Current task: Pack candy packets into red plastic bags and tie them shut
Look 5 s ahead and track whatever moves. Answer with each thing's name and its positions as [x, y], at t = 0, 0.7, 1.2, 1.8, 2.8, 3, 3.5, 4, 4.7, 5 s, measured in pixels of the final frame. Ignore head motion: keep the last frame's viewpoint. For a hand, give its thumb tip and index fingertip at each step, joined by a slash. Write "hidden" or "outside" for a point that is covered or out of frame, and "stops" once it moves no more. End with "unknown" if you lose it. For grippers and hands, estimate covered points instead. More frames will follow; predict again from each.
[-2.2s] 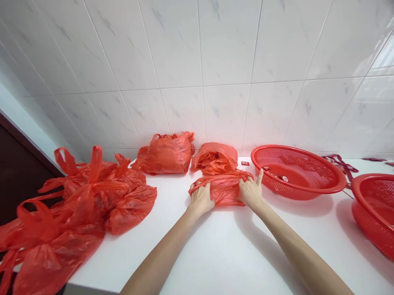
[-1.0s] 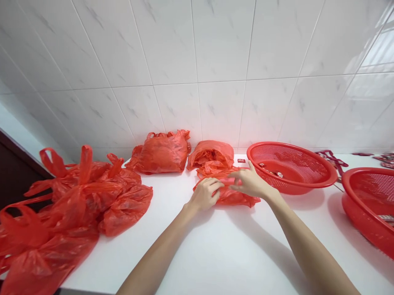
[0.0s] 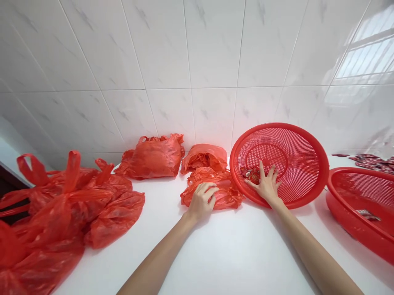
red plastic colander: [278, 166] [265, 166] [256, 166] [255, 166] [254, 166] [254, 166] [254, 167] [251, 167] stops
bunch of candy packets: [252, 174] [259, 172] [264, 170] [253, 179] [248, 173] [251, 177] [254, 178] [253, 165] [216, 194] [210, 207]
left hand: [211, 194]/[219, 192] [210, 194]/[218, 192] [210, 195]/[218, 195] [212, 198]/[219, 199] [210, 198]/[217, 200] [210, 198]/[217, 200] [210, 199]/[217, 200] [210, 199]/[217, 199] [199, 190]/[205, 176] [202, 185]/[205, 177]

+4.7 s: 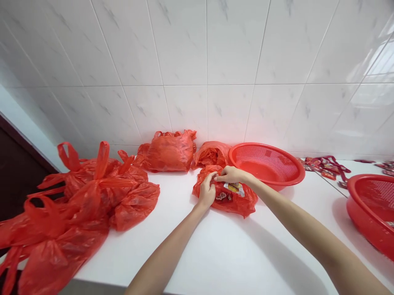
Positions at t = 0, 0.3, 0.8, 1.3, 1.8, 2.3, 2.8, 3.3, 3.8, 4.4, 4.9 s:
red plastic bag: [228, 197] [228, 196] [224, 199] [229, 205] [229, 204] [233, 206] [235, 204] [236, 203] [236, 203] [237, 204] [230, 192]
bunch of candy packets: [229, 191] [223, 203] [223, 203] [223, 203] [223, 203] [230, 204] [227, 197] [225, 190] stops
left hand: [211, 186]/[218, 173] [214, 181]/[217, 173] [214, 184]/[217, 183] [229, 191]/[231, 187] [216, 182]/[217, 179] [229, 214]/[230, 188] [225, 198]/[224, 198] [226, 189]/[225, 189] [218, 187]/[221, 183] [222, 190]/[226, 188] [212, 182]/[212, 174]
right hand: [213, 182]/[225, 183] [213, 177]/[221, 181] [237, 205]/[232, 193] [236, 189]/[235, 190] [242, 193]/[244, 196] [243, 214]/[240, 189] [247, 215]/[240, 188] [248, 215]/[241, 183] [249, 215]/[242, 184] [250, 216]/[242, 184] [257, 206]/[240, 184]

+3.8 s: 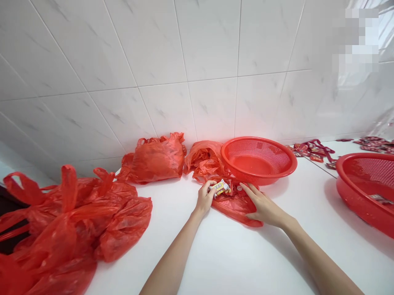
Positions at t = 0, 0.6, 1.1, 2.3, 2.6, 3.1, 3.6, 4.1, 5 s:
red plastic bag: [235, 203] [236, 204] [227, 193] [232, 212] [230, 205] [232, 206] [234, 212] [231, 200] [226, 187]
bunch of candy packets: [222, 188] [226, 193] [224, 191] [226, 236] hidden hidden hidden hidden hidden
left hand: [215, 189]/[217, 185] [219, 193]/[223, 190] [207, 186]/[206, 177] [186, 161]/[187, 163] [187, 158]/[189, 158] [233, 151]/[229, 150] [234, 155]/[231, 157] [199, 151]/[189, 141] [190, 150]/[188, 152]
right hand: [250, 213]/[238, 182] [251, 214]/[239, 183] [256, 203]/[237, 183] [265, 154]/[263, 149] [266, 157]/[258, 144] [252, 147]/[234, 141] [245, 176]/[239, 141] [247, 158]/[243, 165] [255, 146]/[251, 152]

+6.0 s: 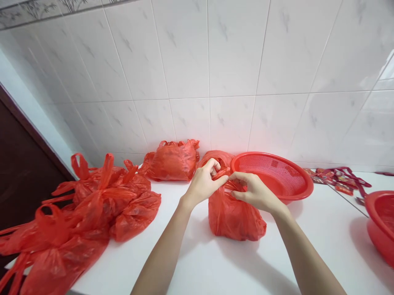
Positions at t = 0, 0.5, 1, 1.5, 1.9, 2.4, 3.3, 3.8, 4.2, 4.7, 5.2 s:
red plastic bag: [234, 213] [231, 212] [218, 209] [218, 206] [218, 194] [236, 223] [162, 165] [142, 178] [132, 184] stops
left hand: [226, 177]/[218, 174] [236, 182]/[227, 195] [226, 168]/[226, 183] [207, 182]/[210, 179] [218, 169]/[219, 159] [239, 184]/[241, 158] [168, 133]/[173, 140] unknown
right hand: [234, 192]/[230, 188] [236, 188]/[229, 187] [231, 182]/[230, 188] [248, 216]/[252, 224] [238, 177]/[240, 179] [239, 174]/[237, 176] [263, 169]/[264, 158] [271, 175]/[268, 175] [289, 187]/[283, 189] [250, 244]/[252, 248] [259, 221]/[252, 219]

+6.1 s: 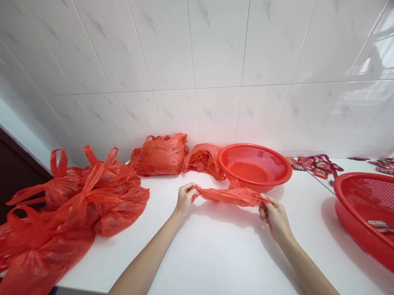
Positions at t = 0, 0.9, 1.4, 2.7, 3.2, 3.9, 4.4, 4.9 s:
red plastic bag: [229, 195] [213, 199] [224, 197] [212, 198] [212, 198] [212, 198] [212, 198] [214, 195]
red plastic colander: [255, 168] [255, 168] [255, 168] [335, 128] outside outside [358, 201] [358, 201]
red plastic colander: [368, 213] [368, 213] [368, 213] hidden [275, 175] [263, 172] stops
bunch of candy packets: [381, 226] [381, 226] [381, 226] hidden [261, 179] [255, 178] stops
left hand: [198, 192]/[199, 192] [194, 204]/[204, 188] [211, 198]/[213, 196] unknown
right hand: [258, 193]/[257, 201] [239, 207]/[226, 197] [243, 212]/[235, 182] [391, 151]/[387, 162] outside [360, 207]/[362, 214] [239, 205]/[234, 201] unknown

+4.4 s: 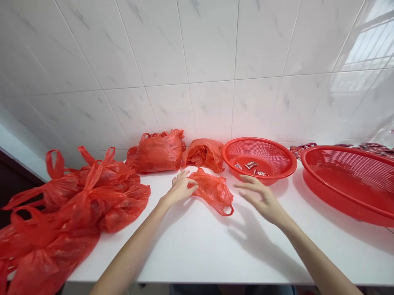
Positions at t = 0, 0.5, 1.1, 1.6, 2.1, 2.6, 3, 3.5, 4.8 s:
red plastic bag: [212, 190] [215, 186] [212, 182] [216, 193] [220, 190] [221, 192] [221, 195] [219, 194] [223, 194]
red plastic colander: [259, 161] [259, 161] [259, 161] [259, 161] [259, 159] [248, 150] [239, 139] [233, 135] [247, 133]
bunch of candy packets: [251, 168] [251, 168] [251, 168] [251, 168] [251, 167] [247, 160] [235, 163] [228, 165] [216, 198]
left hand: [195, 186]/[199, 187] [191, 194]/[197, 183] [187, 192]/[190, 184] [193, 203]/[200, 188] [196, 195]/[205, 185] [197, 198]/[207, 184] [202, 201]/[207, 183] [204, 199]/[207, 180] [203, 204]/[204, 177]

